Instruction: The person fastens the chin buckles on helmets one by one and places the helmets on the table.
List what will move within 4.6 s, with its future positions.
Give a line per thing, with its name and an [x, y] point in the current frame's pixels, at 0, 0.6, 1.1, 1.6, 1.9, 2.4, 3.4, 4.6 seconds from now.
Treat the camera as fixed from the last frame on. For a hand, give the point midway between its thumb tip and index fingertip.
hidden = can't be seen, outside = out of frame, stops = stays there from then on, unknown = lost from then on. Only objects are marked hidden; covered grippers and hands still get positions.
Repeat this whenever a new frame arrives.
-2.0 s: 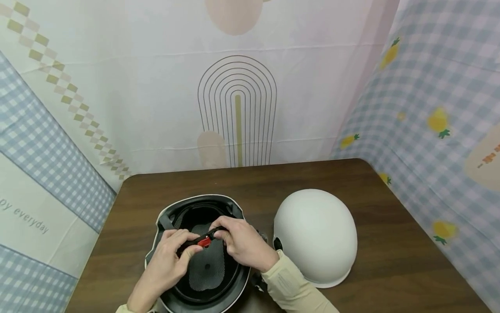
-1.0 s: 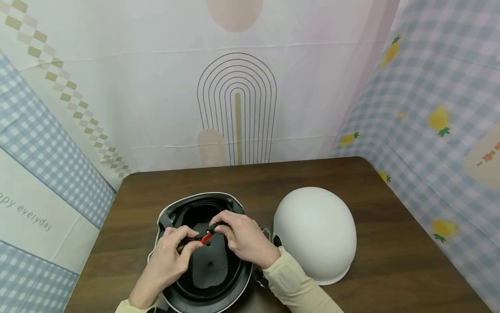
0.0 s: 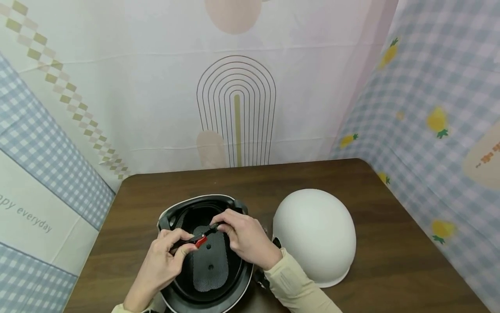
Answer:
left hand: [199, 245] [200, 245] [200, 245] [201, 247] [202, 245] [200, 238] [179, 228] [177, 224]
right hand: [217, 224] [217, 224] [217, 225] [212, 232] [211, 228] [221, 221] [226, 222] [255, 204]

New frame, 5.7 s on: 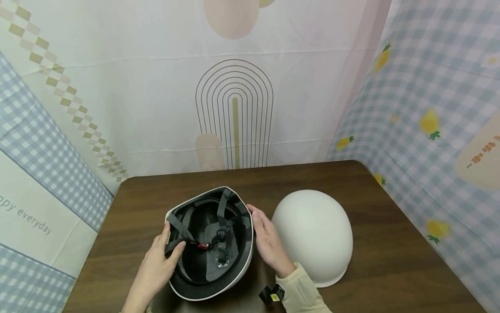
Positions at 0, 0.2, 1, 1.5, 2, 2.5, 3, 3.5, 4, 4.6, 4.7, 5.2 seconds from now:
white helmet with black lining and chin strap: [209, 244] [210, 244] [213, 244] [215, 247] [214, 249] [214, 250] [218, 249] stops
left hand: [178, 229] [178, 229] [185, 233] [188, 239] [185, 244] [186, 252] [193, 251] [192, 254] [193, 259] [195, 261] [194, 261] [197, 264]
right hand: [252, 208] [251, 208] [252, 208] [251, 212] [249, 215] stops

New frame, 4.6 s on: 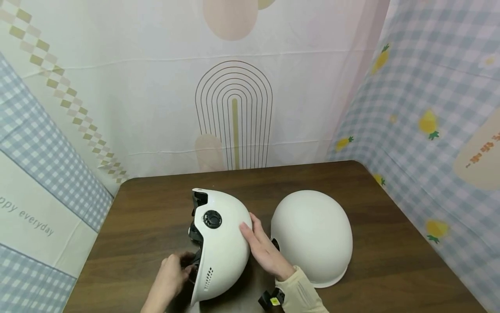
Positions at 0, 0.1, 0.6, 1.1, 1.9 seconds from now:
left hand: [195, 261] [195, 262] [198, 265] [204, 263] [206, 264]

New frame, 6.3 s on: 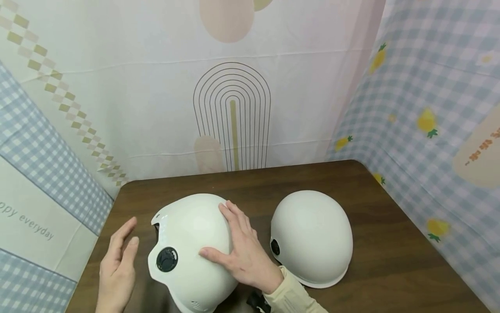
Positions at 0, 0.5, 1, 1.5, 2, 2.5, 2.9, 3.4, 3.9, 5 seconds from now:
left hand: [141, 228] [180, 225] unknown
right hand: [213, 225] [216, 225] [227, 221] [234, 221] [236, 221] [236, 222] [235, 223] [235, 225] [234, 228] unknown

